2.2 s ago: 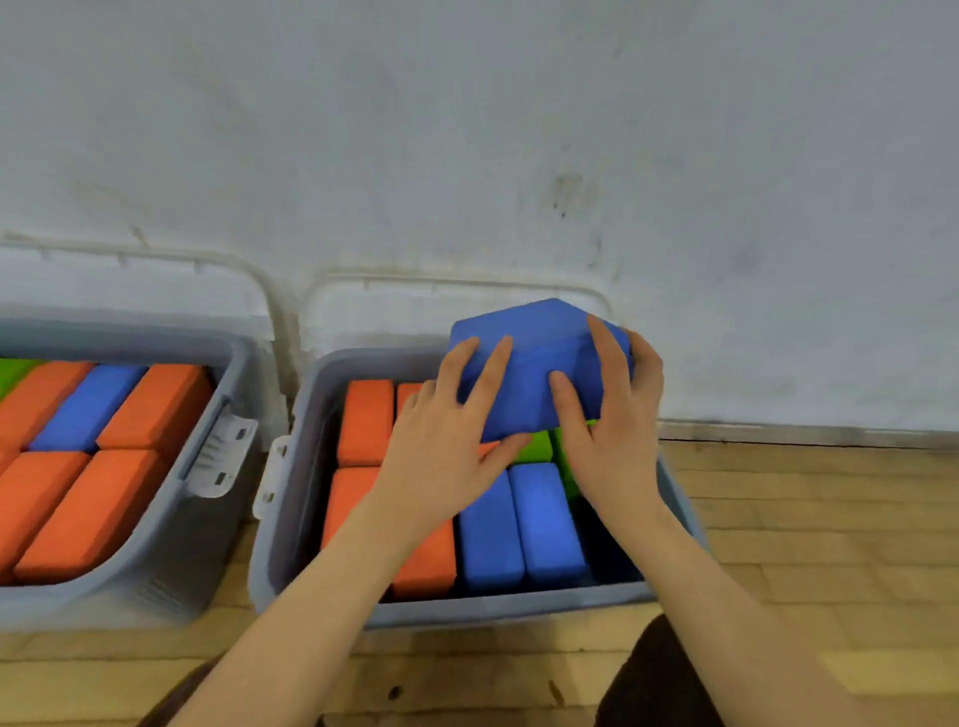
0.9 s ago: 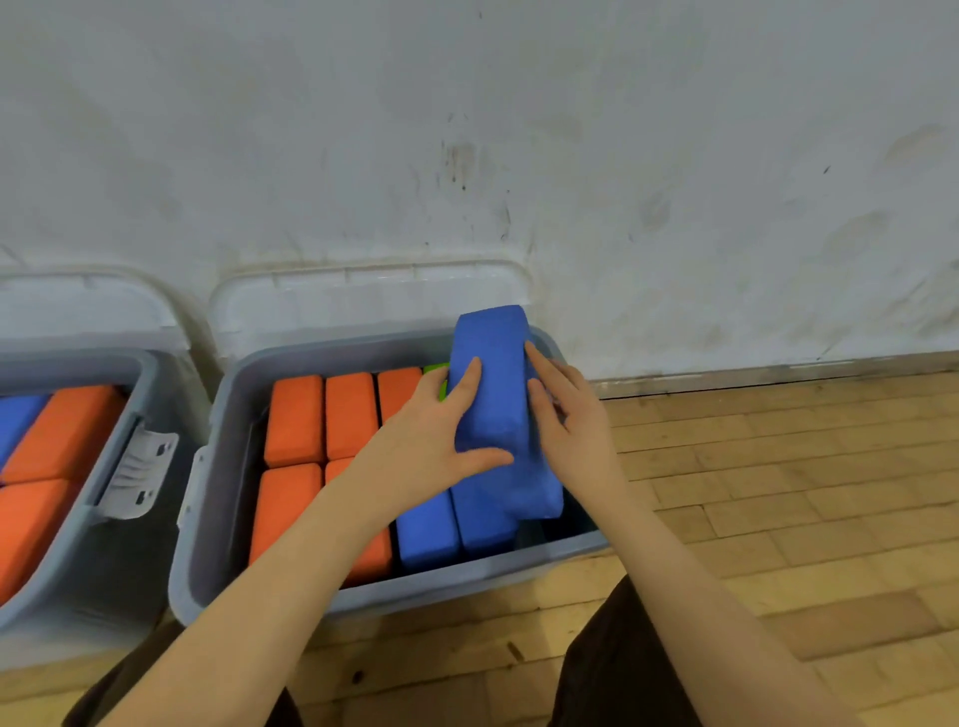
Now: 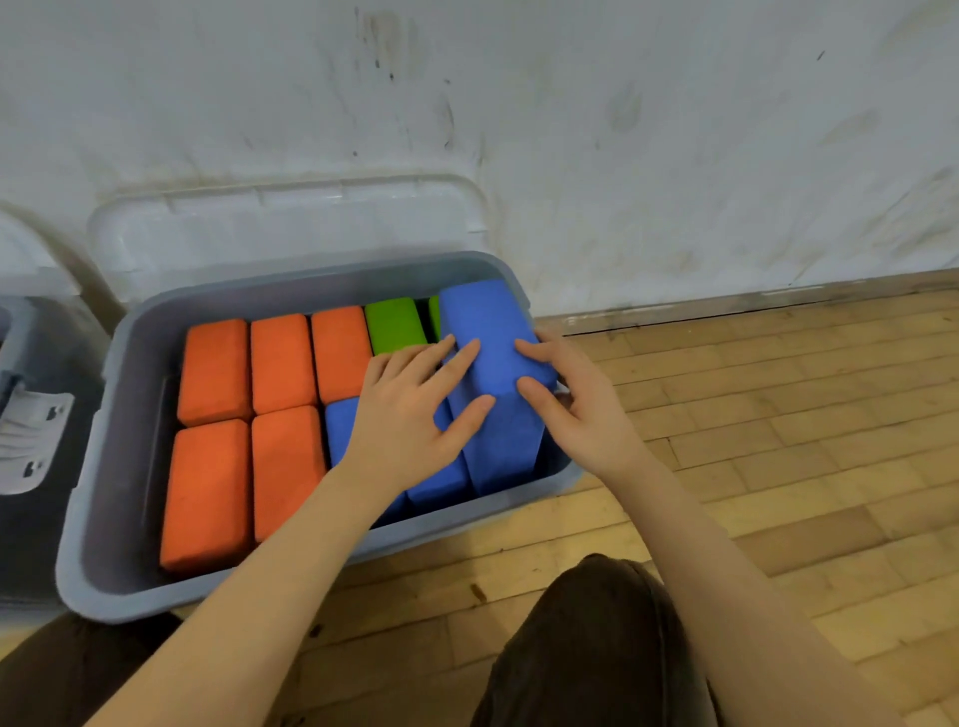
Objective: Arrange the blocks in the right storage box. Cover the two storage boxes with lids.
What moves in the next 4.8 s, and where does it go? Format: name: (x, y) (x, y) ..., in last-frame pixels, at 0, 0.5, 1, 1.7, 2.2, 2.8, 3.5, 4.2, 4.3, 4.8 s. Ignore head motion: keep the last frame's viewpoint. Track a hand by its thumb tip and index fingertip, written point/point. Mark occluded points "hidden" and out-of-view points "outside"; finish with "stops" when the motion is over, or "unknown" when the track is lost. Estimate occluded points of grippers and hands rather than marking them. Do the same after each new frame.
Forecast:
blue foam block: (493, 378) (493, 412) (498, 416) (490, 438) (500, 439) stops
left hand: (490, 388)/(473, 351) (464, 400)/(469, 369) (438, 396)/(437, 359) (419, 378)/(408, 344) (424, 374)/(415, 352) (435, 382)/(423, 353) (420, 383)/(395, 350) (286, 215)/(274, 191) (286, 201)/(269, 175) (287, 198)/(284, 185)
right hand: (522, 377)/(515, 344) (488, 429)/(495, 384) (476, 431)/(497, 358) (439, 362)/(462, 336) (444, 372)/(456, 338) (451, 379)/(462, 343) (427, 365)/(443, 326) (364, 208)/(366, 164) (365, 211)/(372, 160) (359, 208)/(377, 190)

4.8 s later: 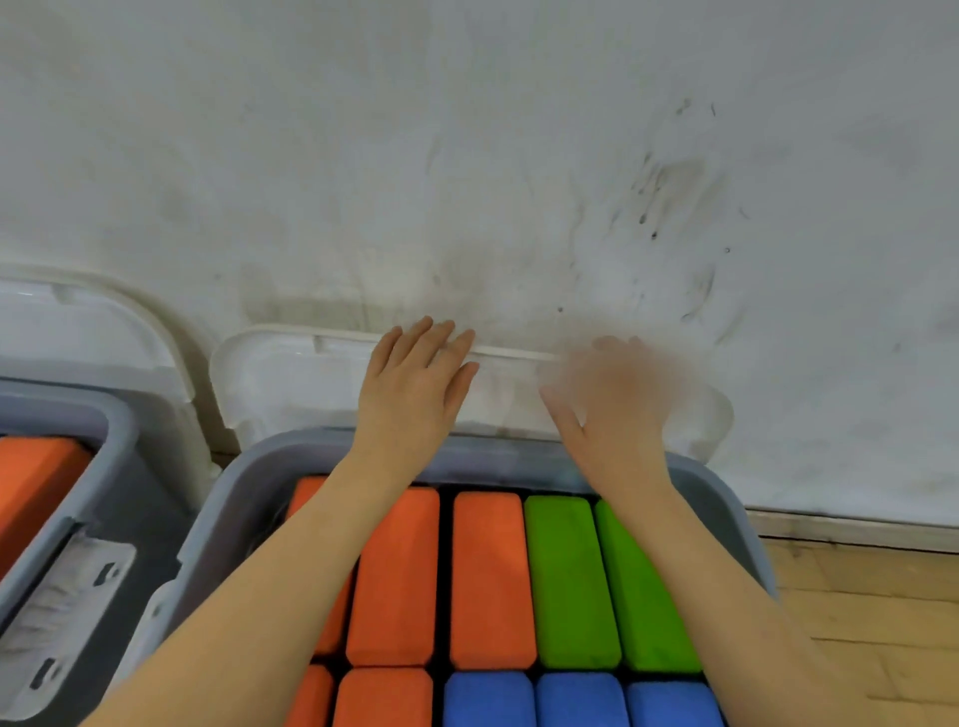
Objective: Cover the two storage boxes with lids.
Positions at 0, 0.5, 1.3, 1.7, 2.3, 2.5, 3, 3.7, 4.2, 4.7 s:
white plastic box lid: (477, 393) (495, 392) (597, 545) outside outside outside outside outside outside outside
left hand: (465, 356)/(461, 333) (477, 339)/(464, 339) (520, 468)/(528, 421) outside outside outside outside outside/(708, 681) outside/(751, 647) outside/(747, 646)
right hand: (553, 382)/(576, 357) (582, 355)/(586, 344) (801, 493)/(773, 423) outside/(712, 724) outside outside outside outside/(847, 703) outside/(815, 707) outside/(852, 681)

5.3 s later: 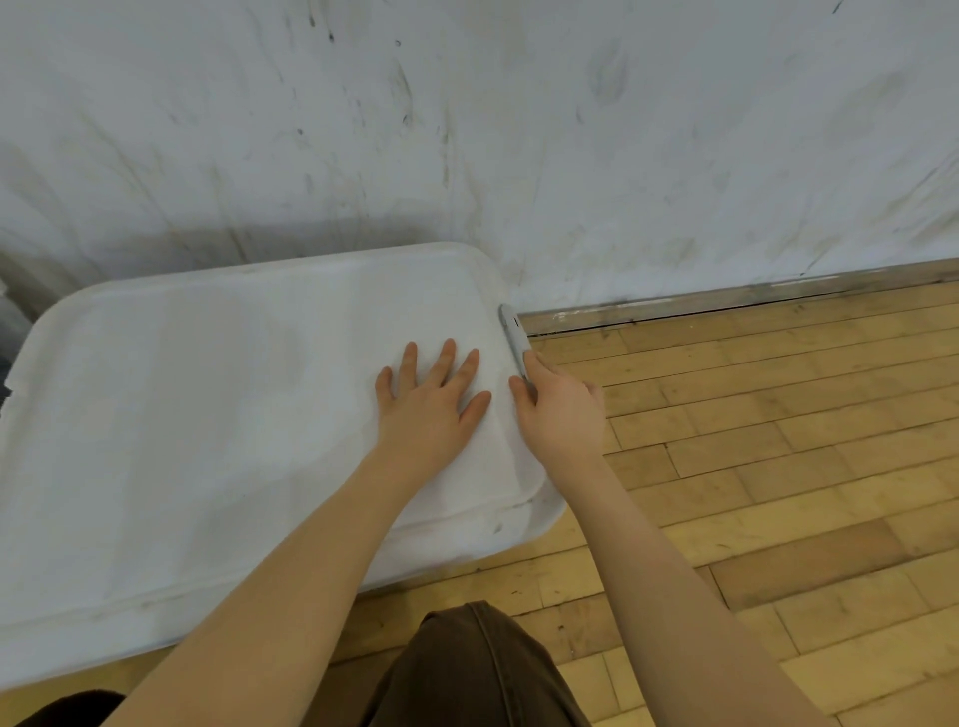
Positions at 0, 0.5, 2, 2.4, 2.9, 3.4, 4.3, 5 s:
left hand: (483, 389)/(473, 344) (273, 399)/(254, 352) outside outside outside outside outside outside
right hand: (518, 372)/(526, 356) (358, 367)/(366, 333) (62, 441)/(75, 389) (46, 433)/(54, 408) outside outside outside outside

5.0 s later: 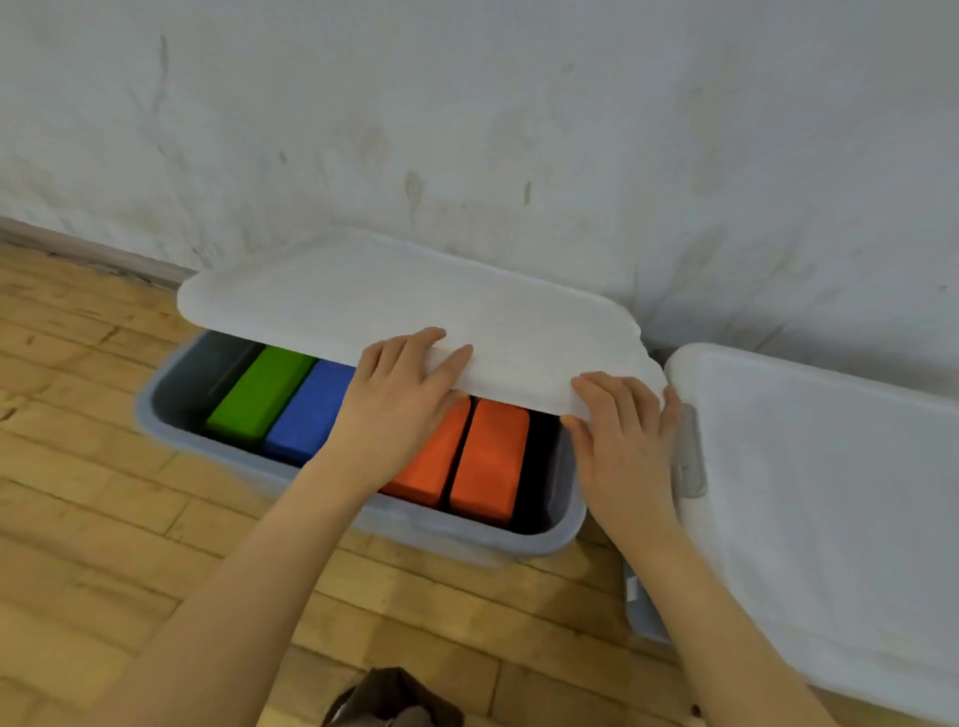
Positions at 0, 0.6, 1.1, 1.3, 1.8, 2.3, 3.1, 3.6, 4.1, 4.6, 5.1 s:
white plastic box lid: (427, 318) (400, 379) (406, 382) (394, 388) stops
left hand: (457, 379)/(455, 343) (415, 512)/(426, 471) (454, 519)/(451, 499) (502, 485)/(488, 460) (557, 431)/(557, 382) (554, 426)/(547, 382) (491, 404)/(484, 372) (262, 346)/(260, 312) (224, 307)/(233, 292) (225, 311)/(226, 294) (222, 310)/(228, 286)
right hand: (571, 408)/(580, 383) (505, 520)/(502, 486) (502, 529)/(499, 495) (572, 460)/(567, 436) (580, 425)/(592, 410) (573, 416)/(621, 394) (561, 420)/(579, 389) (345, 357)/(350, 343) (253, 305)/(281, 294) (257, 308)/(284, 299) (264, 314)/(287, 300)

